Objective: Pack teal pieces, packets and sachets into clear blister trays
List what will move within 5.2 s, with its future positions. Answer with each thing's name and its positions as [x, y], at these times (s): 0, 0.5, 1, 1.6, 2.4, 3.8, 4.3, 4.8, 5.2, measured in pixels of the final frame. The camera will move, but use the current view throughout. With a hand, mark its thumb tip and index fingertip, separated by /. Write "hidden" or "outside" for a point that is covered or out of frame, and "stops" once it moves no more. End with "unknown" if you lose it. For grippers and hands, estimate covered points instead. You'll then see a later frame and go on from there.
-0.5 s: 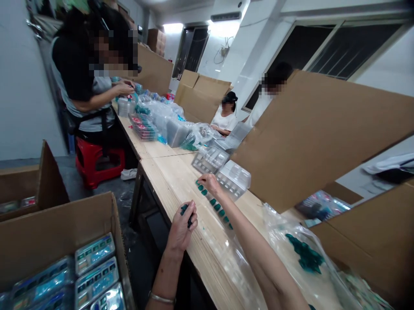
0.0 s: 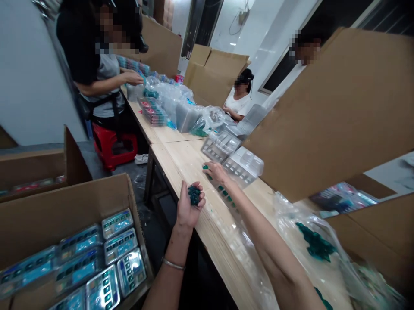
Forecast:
handful of teal pieces: [194, 195] [198, 198] [207, 197] [193, 197] [195, 196] [230, 207] [258, 235] [297, 274] [261, 234]
small teal piece: hidden hidden [220, 189] [206, 161] [202, 164] stops
left hand: [186, 181]/[198, 183] [193, 184]/[198, 184] [219, 195]/[216, 190] [199, 187]/[199, 187] [190, 182]/[198, 183] [241, 209]/[237, 212] unknown
right hand: [205, 169]/[204, 168] [206, 207]/[201, 202] [227, 195]/[224, 188] [210, 161]/[204, 160] [203, 163]/[201, 165] [286, 228]/[275, 222] unknown

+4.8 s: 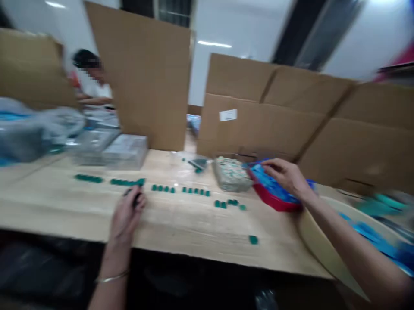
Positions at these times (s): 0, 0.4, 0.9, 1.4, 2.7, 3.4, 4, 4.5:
handful of teal pieces: [135, 200] [100, 198] [71, 205] [74, 203] [79, 203] [87, 203] [91, 202] [100, 200]
small teal piece: hidden [112, 184] [87, 189] [89, 191] [87, 193] [99, 189] [100, 192] [105, 191]
left hand: [136, 190]/[134, 193] [106, 190]/[110, 192] [83, 196]/[78, 196] [81, 195]/[88, 194] [85, 194]/[88, 195] [94, 193]/[101, 193] [100, 194]/[104, 194] [105, 195]/[107, 192]
right hand: [265, 169]/[261, 166] [111, 189]/[110, 181] [86, 196]/[91, 187] [87, 196]/[92, 189] [87, 194]/[98, 192] [100, 188]/[100, 185] [101, 189]/[97, 188] [108, 191]/[107, 194]

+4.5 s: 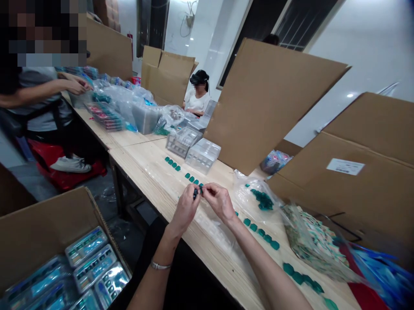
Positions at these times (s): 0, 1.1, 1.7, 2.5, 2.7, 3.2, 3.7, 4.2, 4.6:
right hand: [203, 190]/[200, 192] [207, 192]/[204, 192] [207, 194]/[207, 196] [210, 193]/[206, 190] [209, 193]/[206, 192] [208, 194]/[207, 193] [209, 196]/[207, 192] [209, 194]/[204, 192] [206, 195]/[201, 193]

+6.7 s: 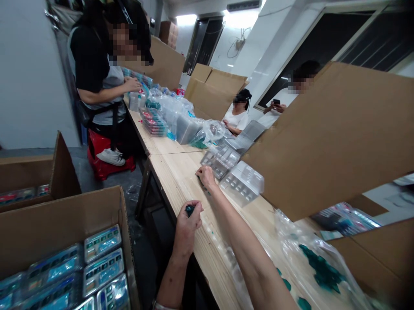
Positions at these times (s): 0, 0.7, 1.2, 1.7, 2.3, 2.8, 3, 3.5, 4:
handful of teal pieces: [190, 210] [196, 218] [196, 214] [198, 215] [205, 216] [202, 218] [201, 217] [183, 211] [177, 209]
small teal piece: hidden hidden [207, 203] [208, 206] [212, 210] [211, 213] [211, 212] [197, 206] [194, 189]
left hand: [200, 204]/[200, 204] [191, 202]/[199, 201] [207, 211]/[204, 202] [207, 211]/[209, 209] [211, 214]/[212, 213] [212, 214]/[212, 211] [210, 214]/[211, 212] [195, 206]/[193, 207] [188, 203]/[188, 199]
right hand: [197, 173]/[196, 173] [200, 214]/[194, 212] [213, 205]/[211, 202] [212, 210]/[208, 206] [216, 214]/[212, 211] [217, 216]/[211, 212] [216, 212]/[212, 213] [199, 204]/[200, 206] [196, 188]/[195, 191]

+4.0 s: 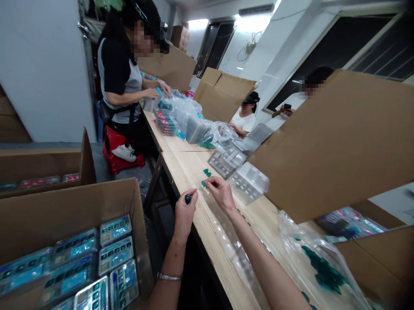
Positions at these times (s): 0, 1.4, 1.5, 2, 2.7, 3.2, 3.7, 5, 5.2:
handful of teal pieces: [188, 199] [185, 200] [185, 199] [197, 202] [203, 203] [199, 200] [206, 202] [214, 208] [209, 207]
small teal piece: [203, 183] [190, 177] stops
small teal piece: hidden hidden hidden hidden [207, 200] [206, 202] [209, 205] [223, 202] [219, 203]
left hand: [198, 194]/[198, 191] [181, 187]/[189, 187] [177, 186]/[189, 187] [195, 192]/[199, 189] [202, 195]/[203, 196] [196, 195]/[198, 196] [205, 196]/[205, 197] [223, 206]/[223, 204] [220, 205]/[221, 205]
right hand: [205, 182]/[204, 184] [194, 176]/[192, 173] [195, 179]/[193, 178] [203, 198]/[200, 192] [213, 199]/[209, 196] [211, 204]/[208, 200] [213, 206]/[210, 200] [228, 206]/[224, 203] [224, 206]/[219, 201]

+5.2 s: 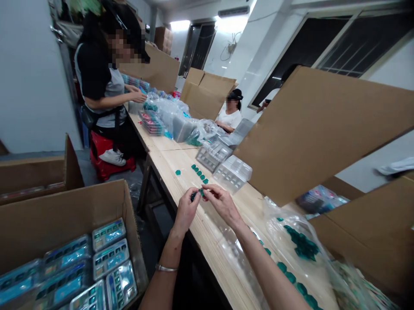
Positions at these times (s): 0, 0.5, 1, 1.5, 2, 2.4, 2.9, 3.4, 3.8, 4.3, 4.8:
handful of teal pieces: [193, 196] hidden hidden hidden [172, 195] [183, 198] [189, 196] hidden hidden hidden hidden
small teal piece: [201, 191] [184, 175] [180, 175] stops
small teal piece: hidden hidden hidden hidden hidden [186, 190] [196, 188] [201, 189] [202, 192] [202, 193] [198, 191]
left hand: [202, 193]/[204, 193] [176, 184]/[176, 187] [174, 183]/[176, 185] [178, 184]/[175, 182] [168, 182]/[177, 183] [178, 184]/[187, 182] [198, 192]/[197, 185] [200, 193]/[202, 186] [201, 194]/[204, 187] [201, 194]/[203, 190] [197, 191]/[193, 191]
right hand: [204, 193]/[200, 190] [184, 174]/[182, 174] [180, 174]/[179, 175] [175, 175]/[175, 176] [178, 175]/[178, 175] [189, 189]/[187, 191] [200, 189]/[199, 189] [204, 190]/[202, 192] [206, 193]/[205, 194] [207, 196]/[204, 198] [201, 193]/[197, 190]

